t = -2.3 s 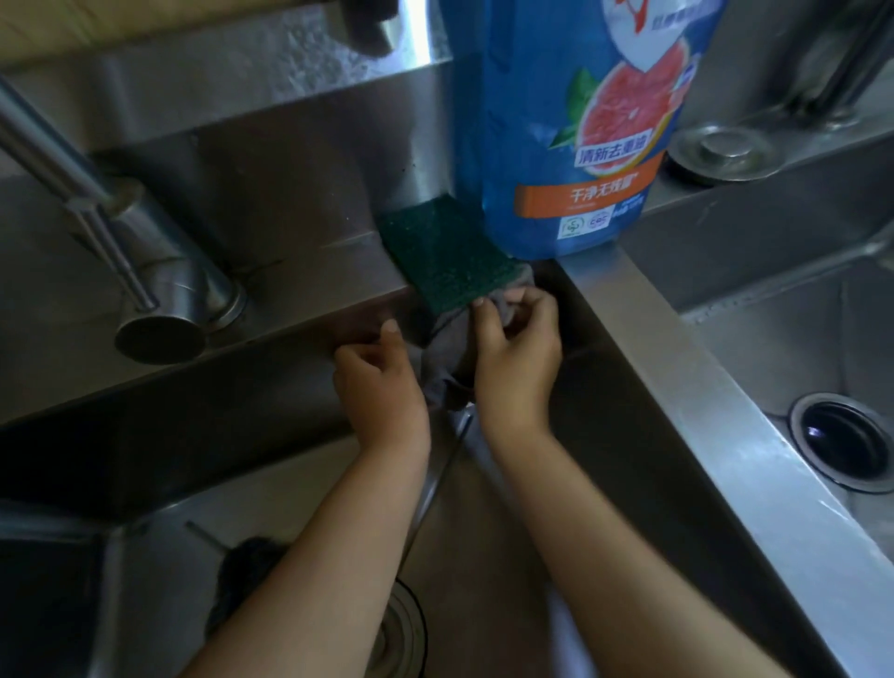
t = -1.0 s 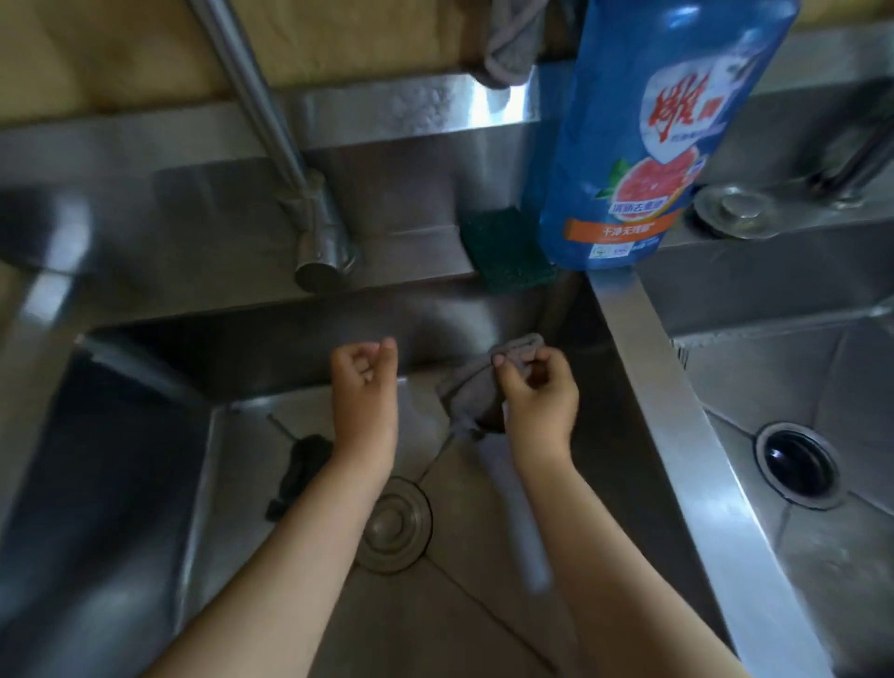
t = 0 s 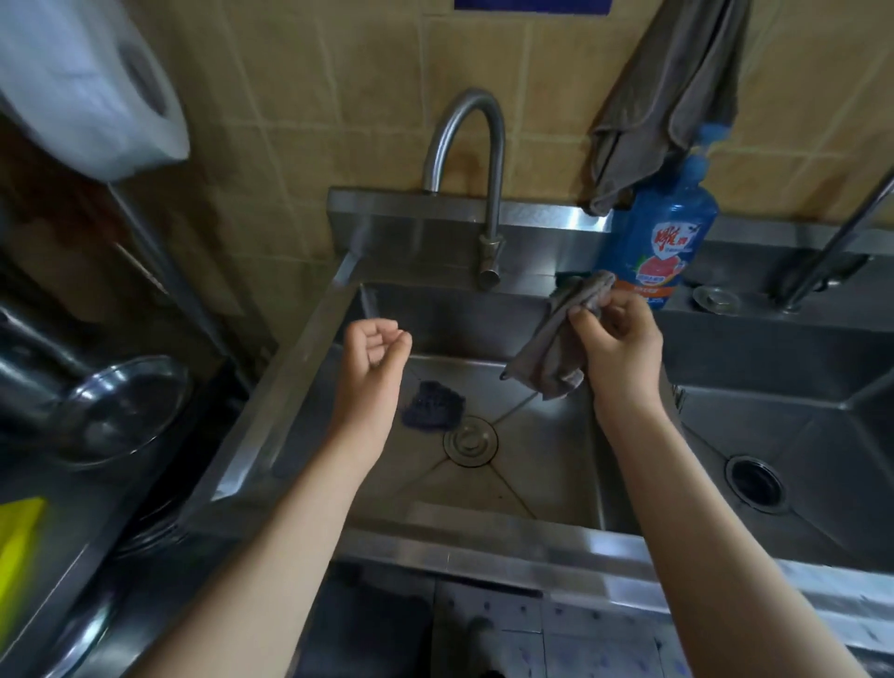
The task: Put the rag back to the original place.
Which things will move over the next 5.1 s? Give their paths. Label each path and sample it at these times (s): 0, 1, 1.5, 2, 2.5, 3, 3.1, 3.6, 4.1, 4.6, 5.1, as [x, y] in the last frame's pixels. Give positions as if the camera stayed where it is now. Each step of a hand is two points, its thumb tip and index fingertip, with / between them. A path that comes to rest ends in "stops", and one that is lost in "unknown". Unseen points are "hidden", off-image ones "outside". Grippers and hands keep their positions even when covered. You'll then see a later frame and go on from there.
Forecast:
small gray rag: [559, 343] [496, 329] [142, 387] outside outside outside outside outside outside outside outside
left hand: [404, 333]/[399, 325] [337, 381]/[331, 374] outside unknown
right hand: [577, 305]/[588, 299] [487, 267]/[494, 260] [165, 284]/[168, 273] outside outside outside outside outside outside outside outside

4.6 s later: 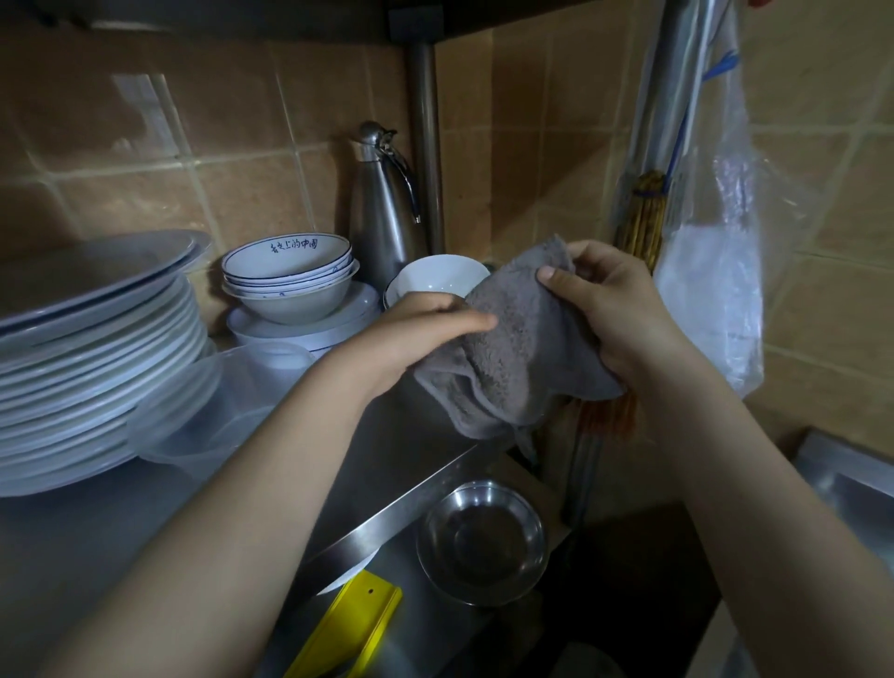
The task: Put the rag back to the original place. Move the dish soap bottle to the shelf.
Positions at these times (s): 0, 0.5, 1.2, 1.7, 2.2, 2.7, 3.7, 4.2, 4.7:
small gray rag: [514, 347] [523, 378] [500, 393] [495, 393] [495, 393] [495, 393] hidden hidden hidden
left hand: [497, 330]/[496, 330] [479, 353]/[478, 350] [451, 369]/[435, 383] [447, 357]/[436, 353] [481, 359]/[478, 343] [615, 546]/[619, 494] unknown
right hand: [534, 267]/[540, 262] [533, 307]/[535, 307] [501, 348]/[515, 338] [499, 334]/[510, 324] [557, 360]/[564, 321] [839, 594]/[833, 530] unknown

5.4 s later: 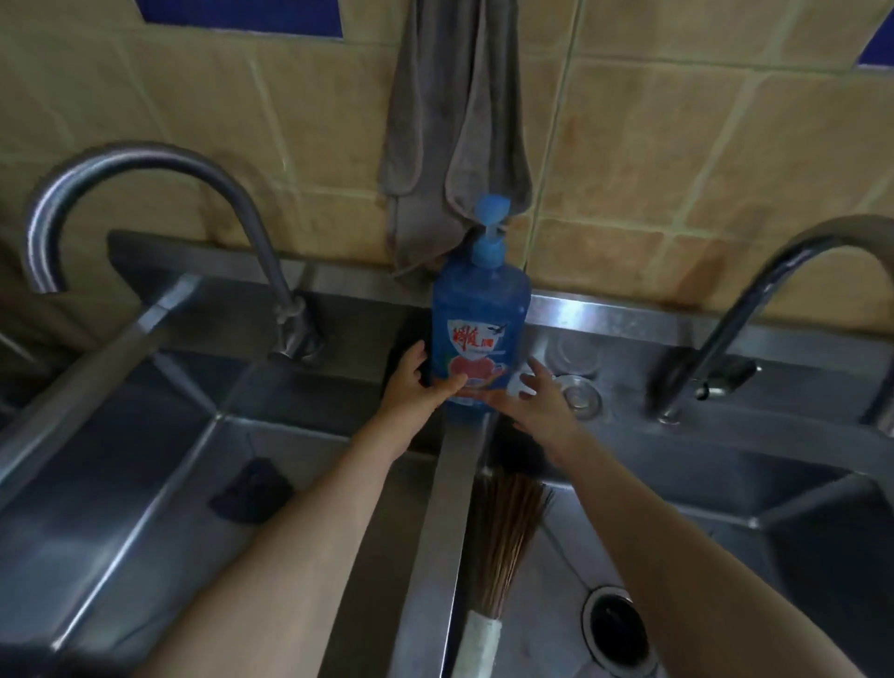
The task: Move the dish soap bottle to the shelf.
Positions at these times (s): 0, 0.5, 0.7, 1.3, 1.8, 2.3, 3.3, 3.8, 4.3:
blue dish soap pump bottle: [478, 328] [481, 326] [482, 324] [502, 310] [392, 351] hidden hidden hidden hidden
left hand: [470, 374]/[427, 339] [476, 370]/[449, 324] [477, 374]/[460, 326] [492, 374]/[482, 325] [390, 548]/[304, 366] unknown
right hand: [480, 395]/[517, 354] [465, 393]/[499, 343] [464, 393]/[491, 343] [479, 398]/[509, 344] [396, 544]/[412, 404] unknown

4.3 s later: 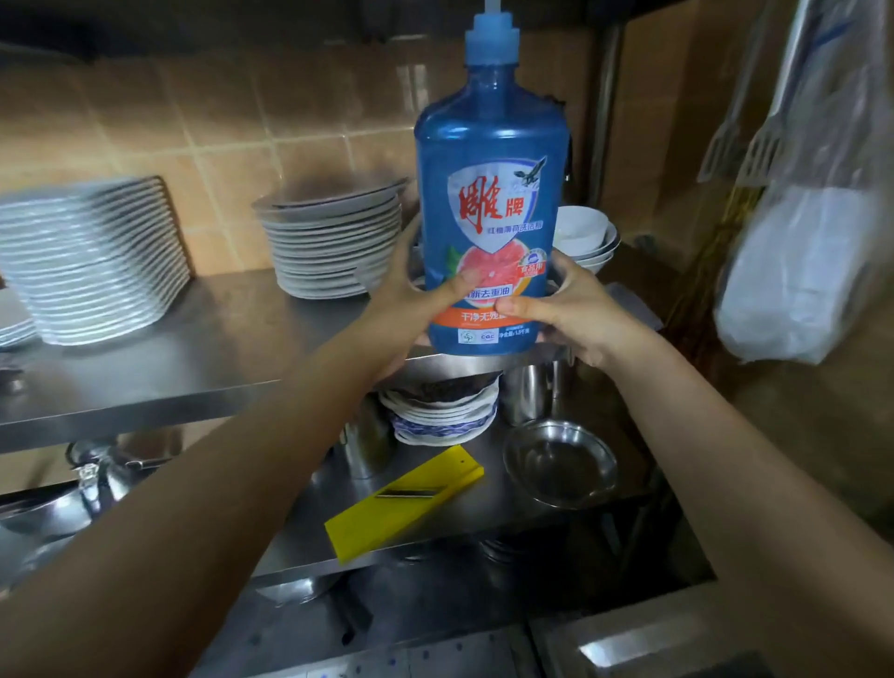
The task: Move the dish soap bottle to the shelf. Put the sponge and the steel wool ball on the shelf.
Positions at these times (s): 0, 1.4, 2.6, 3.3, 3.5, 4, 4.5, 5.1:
blue dish soap pump bottle: [490, 212] [521, 258] [516, 260] [515, 259] [513, 260] [524, 269] stops
left hand: [482, 277]/[439, 226] [492, 278]/[469, 250] [491, 309]/[468, 253] [495, 308]/[472, 259] [488, 300]/[459, 254] [462, 277]/[443, 233] [509, 318]/[508, 260] outside
right hand: [492, 307]/[502, 257] [502, 301]/[505, 276] [518, 305]/[514, 278] [518, 305]/[519, 278] [524, 294]/[531, 269] [536, 278]/[559, 247] [621, 347]/[689, 324] outside

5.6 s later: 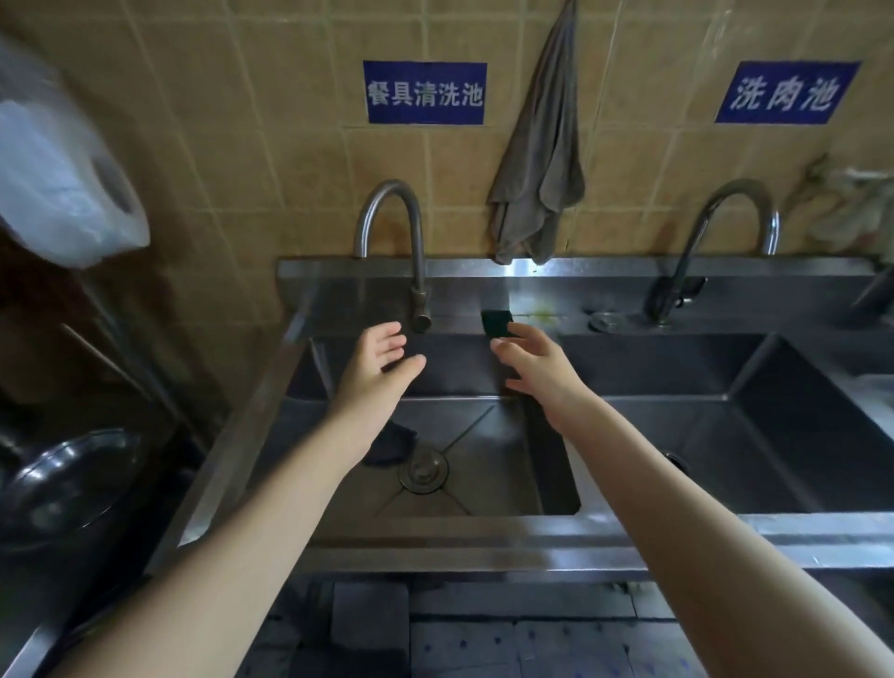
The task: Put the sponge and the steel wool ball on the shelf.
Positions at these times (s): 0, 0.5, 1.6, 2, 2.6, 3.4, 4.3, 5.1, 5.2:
green scouring sponge: [496, 323] [496, 323] [495, 329] [493, 326] [463, 360] [431, 432] [445, 424] [452, 370] [437, 367]
steel wool ball: [391, 445] [391, 445] [391, 445] [391, 445] [391, 445] [393, 440] [396, 431] [379, 401] [369, 406]
left hand: [420, 353]/[403, 323] [449, 307]/[441, 293] [463, 329]/[461, 321] [456, 336]/[455, 328] [406, 360]/[405, 353] [387, 433]/[371, 427] [394, 427]/[377, 424] [373, 395]/[351, 402] [360, 396]/[338, 407]
right hand: [492, 341]/[502, 325] [501, 315]/[515, 314] [493, 322]/[512, 329] [490, 321]/[508, 319] [465, 355]/[470, 354] [431, 422]/[439, 427] [446, 417]/[453, 418] [454, 362]/[465, 365] [438, 359]/[447, 364]

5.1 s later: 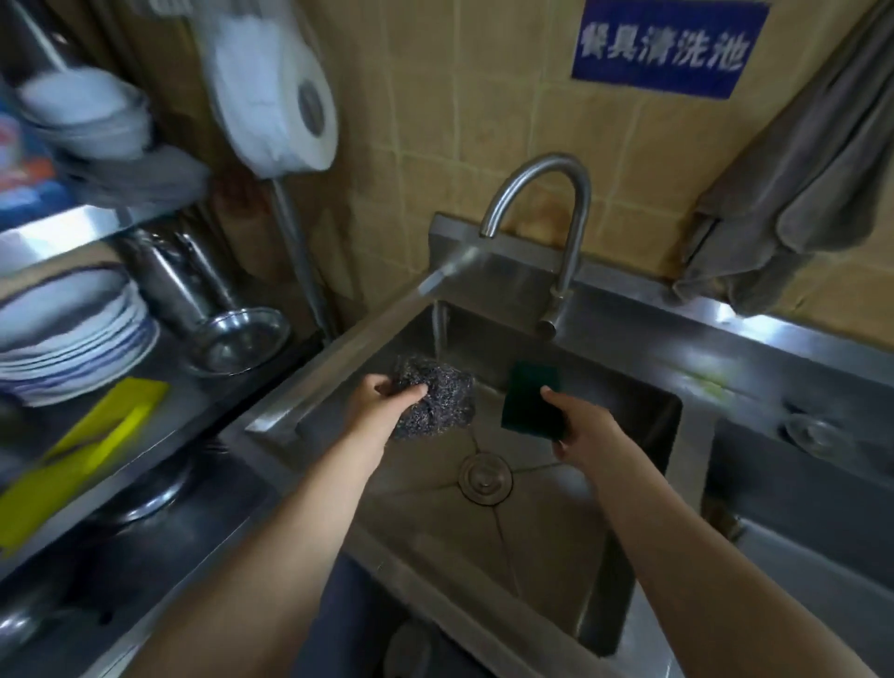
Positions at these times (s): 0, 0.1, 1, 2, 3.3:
green scouring sponge: [532, 400] [512, 390] outside outside outside
steel wool ball: [433, 396] [406, 401] outside outside outside
left hand: [426, 388]/[404, 384] [402, 385]/[376, 386] outside outside outside
right hand: [536, 393]/[549, 401] [511, 382]/[524, 392] outside outside outside

